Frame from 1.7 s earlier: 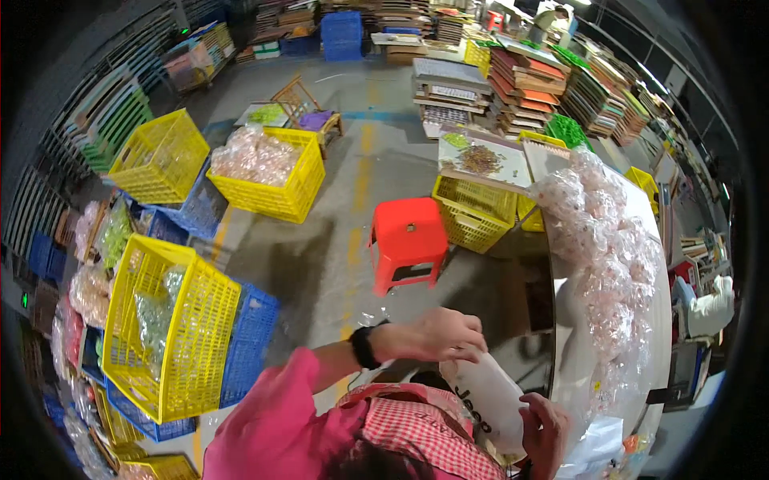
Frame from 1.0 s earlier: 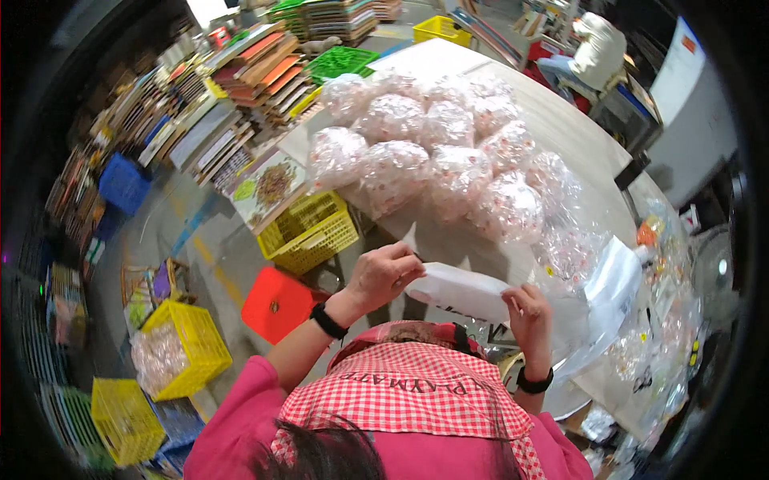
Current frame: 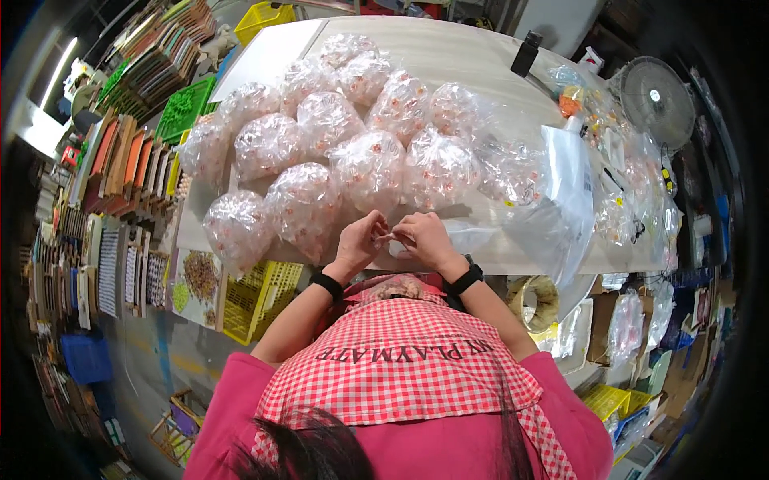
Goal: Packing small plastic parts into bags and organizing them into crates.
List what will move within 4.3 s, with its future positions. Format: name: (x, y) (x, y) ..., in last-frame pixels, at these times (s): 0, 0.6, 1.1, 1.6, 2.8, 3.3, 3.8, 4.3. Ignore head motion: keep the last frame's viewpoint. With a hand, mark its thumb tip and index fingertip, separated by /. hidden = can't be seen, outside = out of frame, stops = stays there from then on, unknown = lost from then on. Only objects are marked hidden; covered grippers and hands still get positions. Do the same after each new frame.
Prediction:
white zip pouch with black lettering: (442, 238) (403, 242) (415, 244) (418, 246) (395, 237) (391, 235) (426, 244) (412, 245)
left hand: (387, 237)/(383, 227) (349, 224)/(346, 214) (414, 242)/(426, 227) (396, 249)/(411, 234) (444, 247)/(441, 242) (357, 221)/(356, 218) (386, 242)/(388, 227) (392, 237)/(392, 234)
right hand: (400, 240)/(398, 233) (463, 242)/(465, 240) (461, 246)/(463, 241) (458, 248)/(459, 245) (458, 250)/(459, 246) (542, 248)/(541, 245) (411, 237)/(407, 224) (417, 238)/(417, 234)

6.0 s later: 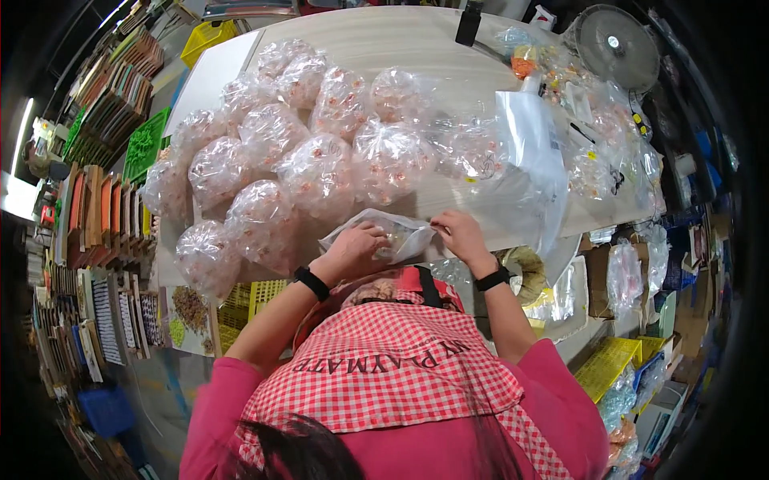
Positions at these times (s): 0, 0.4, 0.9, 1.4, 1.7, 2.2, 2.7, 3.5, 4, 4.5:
white zip pouch with black lettering: (387, 236) (373, 237) (421, 232) (461, 218) (535, 150) hidden hidden hidden hidden hidden
partly filled clear bag with yellow sticker: (471, 151) (471, 151) (471, 151) (471, 151) (471, 151) (471, 151) (494, 146) (417, 249) (344, 342) outside
left hand: (387, 262)/(391, 244) (427, 238)/(427, 230) (341, 237)/(340, 234) (480, 190)/(478, 174) (557, 201)/(567, 175) (581, 413)/(599, 368) (477, 242)/(500, 218) (375, 259)/(372, 256) (293, 367)/(288, 366) outside
right hand: (436, 228)/(437, 223) (439, 233)/(439, 229) (489, 225)/(490, 219) (459, 253)/(452, 206) (542, 158)/(530, 152) (461, 132)/(462, 99) (524, 77)/(524, 84) (491, 220)/(503, 210) (492, 238)/(490, 229) (487, 398)/(483, 383)

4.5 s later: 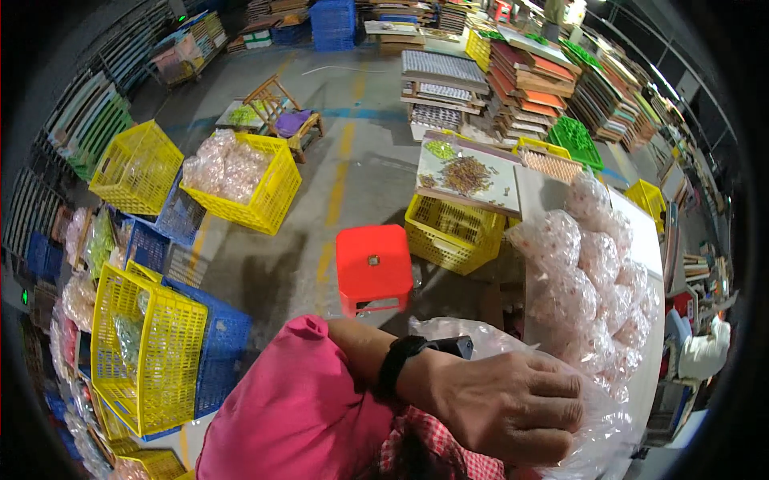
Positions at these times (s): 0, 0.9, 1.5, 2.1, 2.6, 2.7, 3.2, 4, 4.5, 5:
partly filled clear bag with yellow sticker: (529, 378) (309, 275) (274, 288) (319, 282) (307, 278) (301, 276) (318, 275) (377, 270) (360, 265) (357, 273)
left hand: (525, 464)/(537, 433) (302, 290)/(320, 251) (251, 246)/(262, 252) (335, 282)/(345, 273) (306, 255)/(322, 260) (325, 272)/(331, 260) (332, 261)/(349, 262) (311, 292)/(308, 282) (310, 251)/(298, 243) (301, 279)/(286, 272)
right hand: (602, 479)/(623, 469) (405, 263)/(395, 243) (321, 268)/(313, 224) (346, 259)/(344, 250) (357, 221)/(341, 241) (323, 243)/(312, 249) (351, 276)/(347, 264) (331, 263)/(322, 238) (337, 264)/(338, 246) (387, 288)/(394, 284)

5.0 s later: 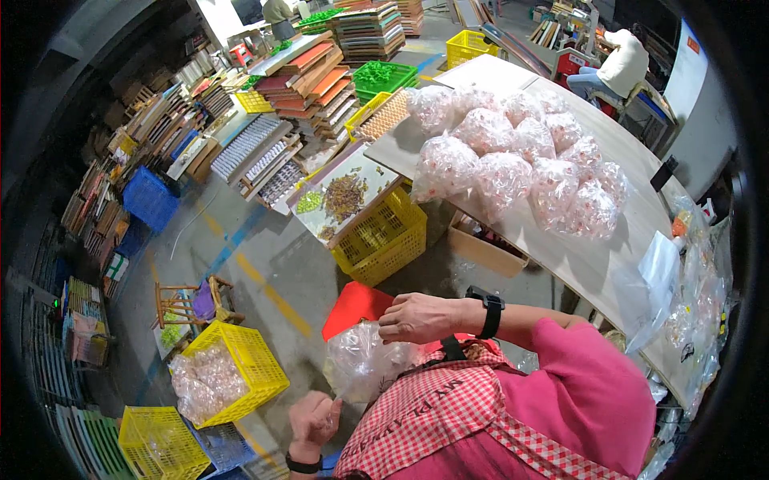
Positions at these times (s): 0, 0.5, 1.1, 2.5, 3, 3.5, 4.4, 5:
partly filled clear bag with yellow sticker: (364, 358) (373, 340) (381, 343) (589, 248) (624, 253) (631, 258) stops
clear bag of red-and-white parts: (446, 168) (446, 168) (446, 168) (446, 168) (449, 166) (436, 180) (432, 212) (383, 427)
clear bag of red-and-white parts: (502, 182) (502, 182) (502, 182) (502, 182) (502, 182) (502, 182) (504, 194) (371, 359)
clear bag of red-and-white parts: (554, 192) (554, 192) (554, 192) (554, 192) (554, 192) (554, 192) (554, 204) (449, 240)
clear bag of red-and-white parts: (592, 210) (592, 210) (592, 210) (592, 210) (592, 210) (584, 222) (573, 239) (500, 236)
left hand: (342, 403)/(329, 411) (374, 375)/(375, 371) (367, 367)/(368, 369) (598, 252)/(606, 250) (466, 155)/(467, 138) (463, 171)/(475, 152) (486, 193)/(484, 195) (380, 390)/(369, 382)
right hand: (393, 344)/(392, 336) (354, 387)/(337, 375) (385, 374)/(384, 370) (626, 255)/(627, 250) (641, 239)/(643, 235) (590, 206)/(586, 187) (568, 202)/(572, 201) (472, 210)/(469, 204)

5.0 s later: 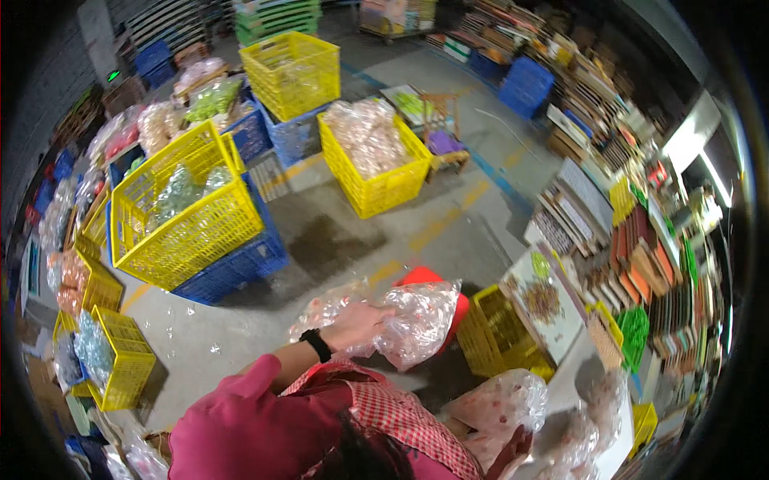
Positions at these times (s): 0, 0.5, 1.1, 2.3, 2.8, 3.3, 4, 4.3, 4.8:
clear bag of red-and-white parts: (330, 314) (287, 194) (189, 103) hidden hidden hidden hidden hidden hidden
clear bag of red-and-white parts: (417, 322) (284, 109) (242, 88) hidden hidden hidden hidden hidden hidden
clear bag of red-and-white parts: (502, 403) (407, 158) (288, 69) hidden hidden hidden hidden hidden hidden
clear bag of red-and-white parts: (493, 450) (406, 214) (306, 92) hidden hidden hidden hidden hidden hidden
left hand: (382, 324)/(391, 314) (270, 140)/(269, 135) (201, 69)/(209, 75) (160, 115)/(159, 118) (235, 104)/(228, 111) (295, 162)/(290, 176) (380, 295)/(384, 315) (418, 399)/(426, 413) (534, 476)/outside
right hand: (525, 427)/(528, 424) (451, 162)/(450, 172) (304, 57)/(303, 60) (170, 103)/(165, 105) (198, 97)/(194, 100) (241, 146)/(240, 152) (341, 381)/(347, 397) outside outside

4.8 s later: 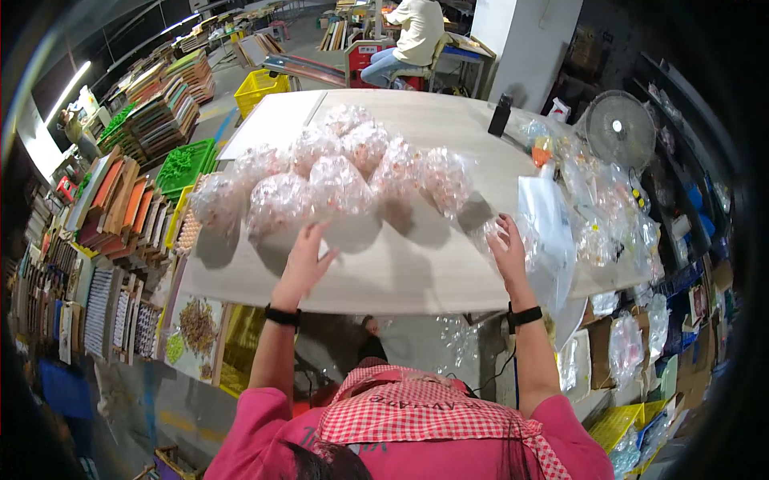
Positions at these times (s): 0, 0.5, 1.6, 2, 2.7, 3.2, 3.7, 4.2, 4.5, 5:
clear bag of red-and-white parts: (340, 187) (340, 191) (317, 245) (327, 263) (367, 425) outside hidden hidden hidden hidden
clear bag of red-and-white parts: (280, 204) (280, 204) (273, 207) (278, 221) (288, 444) outside hidden hidden hidden hidden
clear bag of red-and-white parts: (399, 172) (399, 172) (393, 172) (389, 180) (388, 252) (241, 464) outside hidden hidden hidden
clear bag of red-and-white parts: (447, 181) (447, 181) (464, 188) (445, 190) (441, 250) (298, 450) outside hidden hidden hidden
left hand: (335, 254)/(328, 225) (335, 201)/(329, 189) (296, 220)/(282, 228) (304, 241)/(294, 251) (327, 438)/(312, 444) outside unknown
right hand: (489, 237)/(500, 216) (462, 168)/(475, 159) (428, 188)/(429, 169) (415, 178)/(422, 185) (416, 214)/(428, 219) (240, 444)/(238, 428) outside unknown

